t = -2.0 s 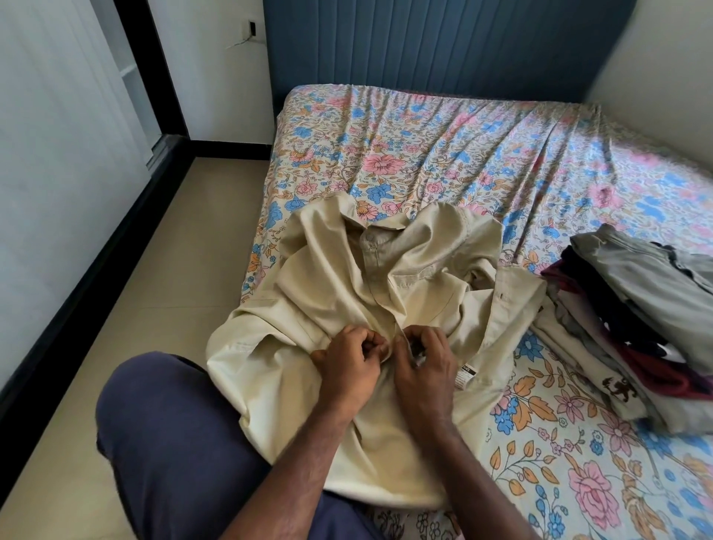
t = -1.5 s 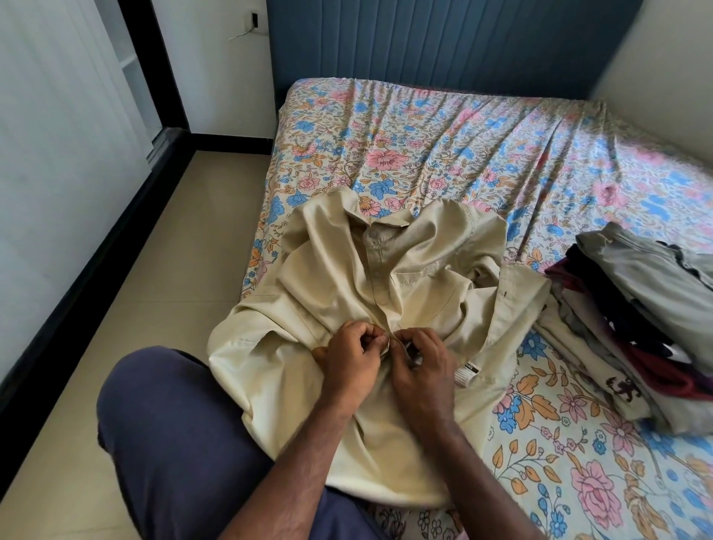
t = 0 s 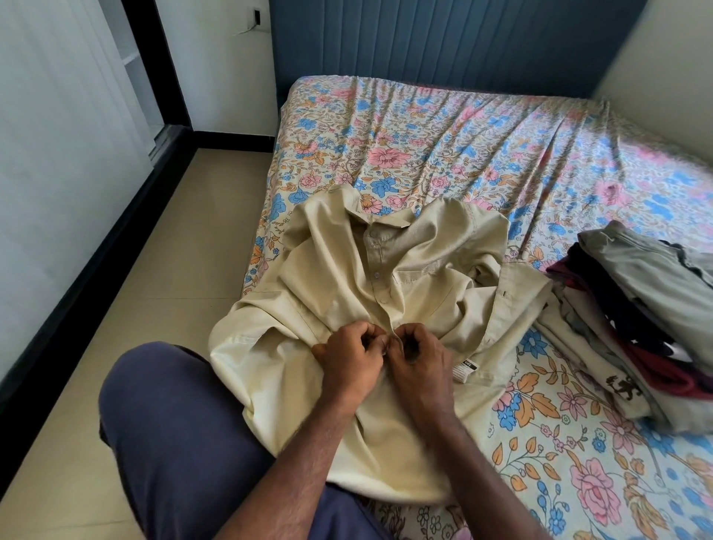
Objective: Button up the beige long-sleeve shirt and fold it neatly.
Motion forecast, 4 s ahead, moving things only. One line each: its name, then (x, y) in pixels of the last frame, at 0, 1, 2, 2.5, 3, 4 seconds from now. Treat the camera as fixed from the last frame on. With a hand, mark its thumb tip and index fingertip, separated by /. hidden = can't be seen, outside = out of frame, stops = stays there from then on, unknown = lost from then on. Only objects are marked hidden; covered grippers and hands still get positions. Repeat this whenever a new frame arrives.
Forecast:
beige long-sleeve shirt: (384, 318) (383, 320) (378, 324) (393, 304) (386, 331) (385, 333)
left hand: (382, 330)/(381, 338) (377, 328)/(378, 341) (321, 273)/(325, 259) (375, 275)/(378, 263) (376, 361)/(368, 357) (389, 369)/(391, 365)
right hand: (393, 343)/(395, 340) (387, 340)/(389, 340) (463, 279)/(469, 282) (421, 258)/(422, 264) (422, 343)/(418, 360) (395, 369)/(397, 369)

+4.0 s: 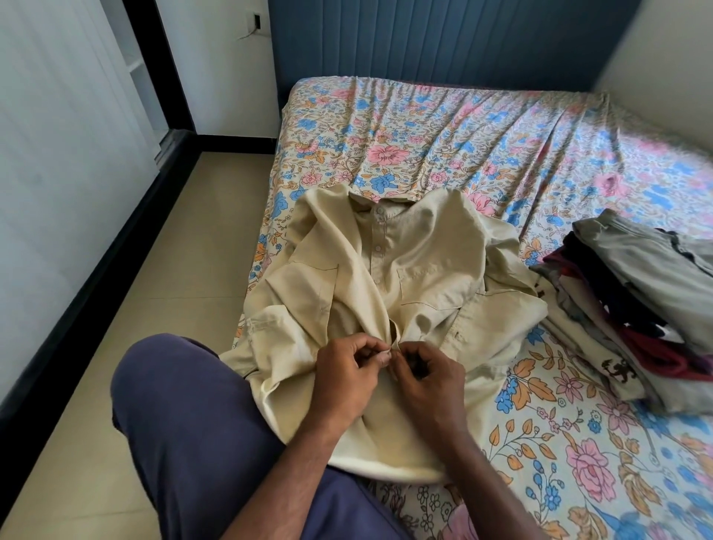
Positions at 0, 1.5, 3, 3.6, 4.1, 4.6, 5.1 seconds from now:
beige long-sleeve shirt: (384, 321) (383, 321) (383, 313) (387, 315) (387, 319) (417, 311) (394, 252)
left hand: (389, 355)/(390, 351) (381, 347)/(385, 352) (389, 340)/(396, 317) (379, 237)/(386, 248) (374, 307)/(364, 272) (372, 215)/(361, 225) (355, 76)/(352, 79)
right hand: (394, 355)/(397, 355) (386, 351)/(387, 346) (407, 337)/(400, 330) (444, 275)/(455, 288) (443, 298)/(447, 308) (531, 186)/(526, 205) (483, 84)/(484, 92)

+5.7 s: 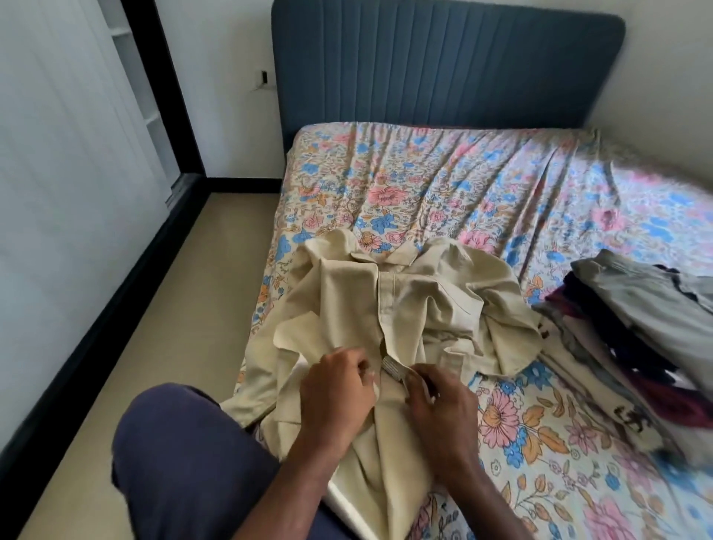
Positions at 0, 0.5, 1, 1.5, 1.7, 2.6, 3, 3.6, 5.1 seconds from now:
left hand: (371, 366)/(363, 371) (374, 374)/(369, 369) (387, 373)/(383, 376) (383, 382)/(384, 384) (385, 381)/(385, 383) (382, 376)/(385, 391) (382, 377)/(375, 379) (354, 426)/(354, 412) (380, 383)/(384, 377)
right hand: (408, 377)/(407, 376) (406, 383)/(409, 385) (397, 378)/(399, 382) (395, 383)/(398, 384) (396, 385)/(396, 381) (390, 389)/(389, 382) (386, 385)/(390, 382) (448, 392)/(461, 396) (396, 396)/(398, 404)

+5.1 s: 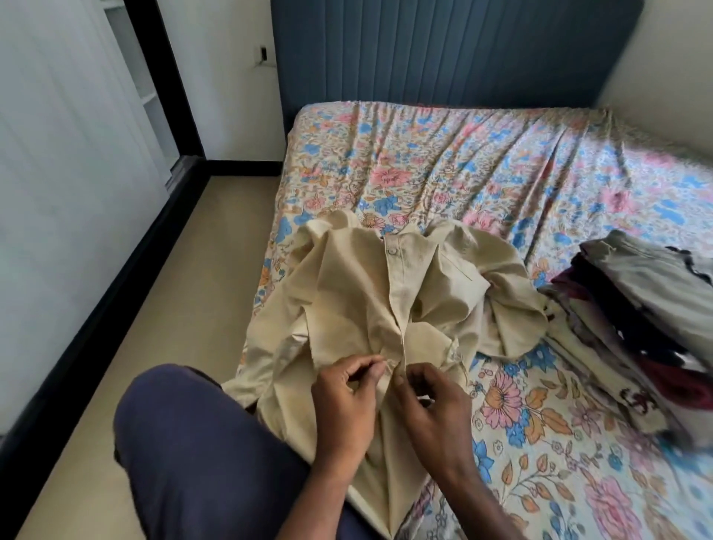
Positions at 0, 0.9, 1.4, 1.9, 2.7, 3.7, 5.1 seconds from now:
beige long-sleeve shirt: (384, 332) (376, 337) (375, 338) (376, 338) (378, 336) (407, 279) (342, 41)
left hand: (382, 364)/(386, 358) (383, 373)/(386, 380) (383, 371)/(393, 381) (386, 384)/(384, 378) (365, 348)/(347, 333) (395, 141)/(381, 143) outside
right hand: (398, 378)/(400, 385) (401, 388)/(390, 381) (391, 383)/(391, 380) (392, 389)/(390, 384) (379, 433)/(375, 434) (367, 141)/(378, 141) outside

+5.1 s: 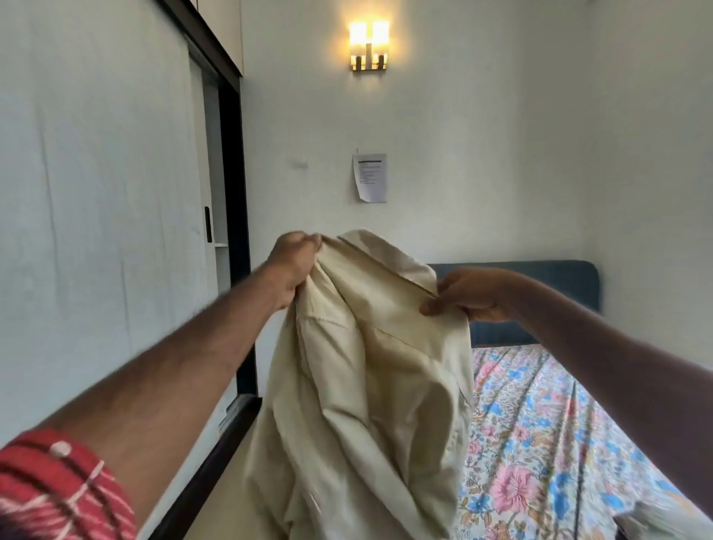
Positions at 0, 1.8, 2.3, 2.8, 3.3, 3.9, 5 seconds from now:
beige long-sleeve shirt: (368, 395) (419, 322) (429, 310) (406, 391) (406, 484) (442, 536) outside
left hand: (317, 234)/(323, 247) (287, 169)/(285, 182) unknown
right hand: (426, 318)/(430, 315) (531, 133)/(539, 154) (578, 81)/(625, 109) (502, 287)/(507, 294) (445, 389)/(445, 391) (498, 474)/(523, 484) outside

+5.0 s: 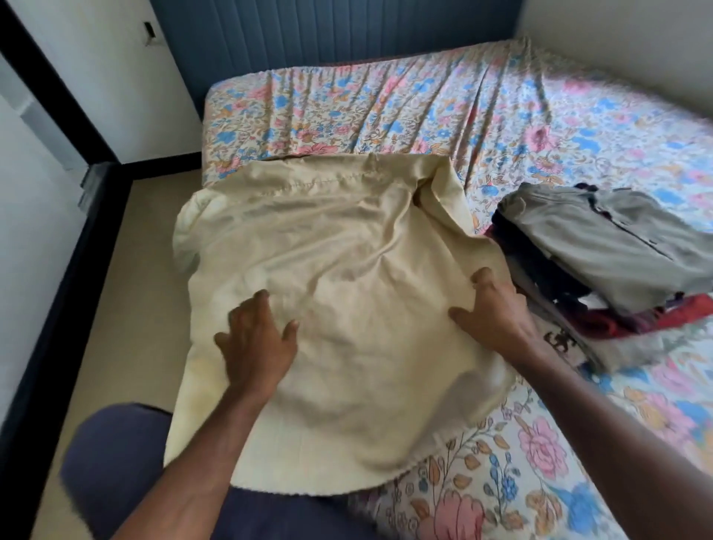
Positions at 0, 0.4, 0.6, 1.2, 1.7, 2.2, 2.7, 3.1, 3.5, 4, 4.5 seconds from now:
beige long-sleeve shirt: (351, 317) (338, 328) (337, 326) (334, 328) (331, 293) (285, 264) (276, 260) (255, 224) (272, 271) (329, 264) (389, 294)
left hand: (288, 329)/(255, 307) (216, 388)/(189, 409) (215, 401)/(205, 424) (202, 414)/(201, 418) (164, 334)/(185, 343) (177, 287)/(198, 286) (133, 260)/(149, 251) (112, 237)/(136, 223) (218, 309)/(208, 305) (298, 329)/(280, 290) (327, 380)/(315, 337)
right hand: (450, 314)/(475, 294) (477, 329)/(481, 325) (481, 330)/(488, 327) (477, 355)/(495, 336) (285, 296)/(284, 284) (172, 236)/(163, 229) (174, 219)/(165, 214) (92, 226)/(92, 218) (156, 131)/(145, 121) (312, 97)/(314, 92) (321, 260)/(340, 253)

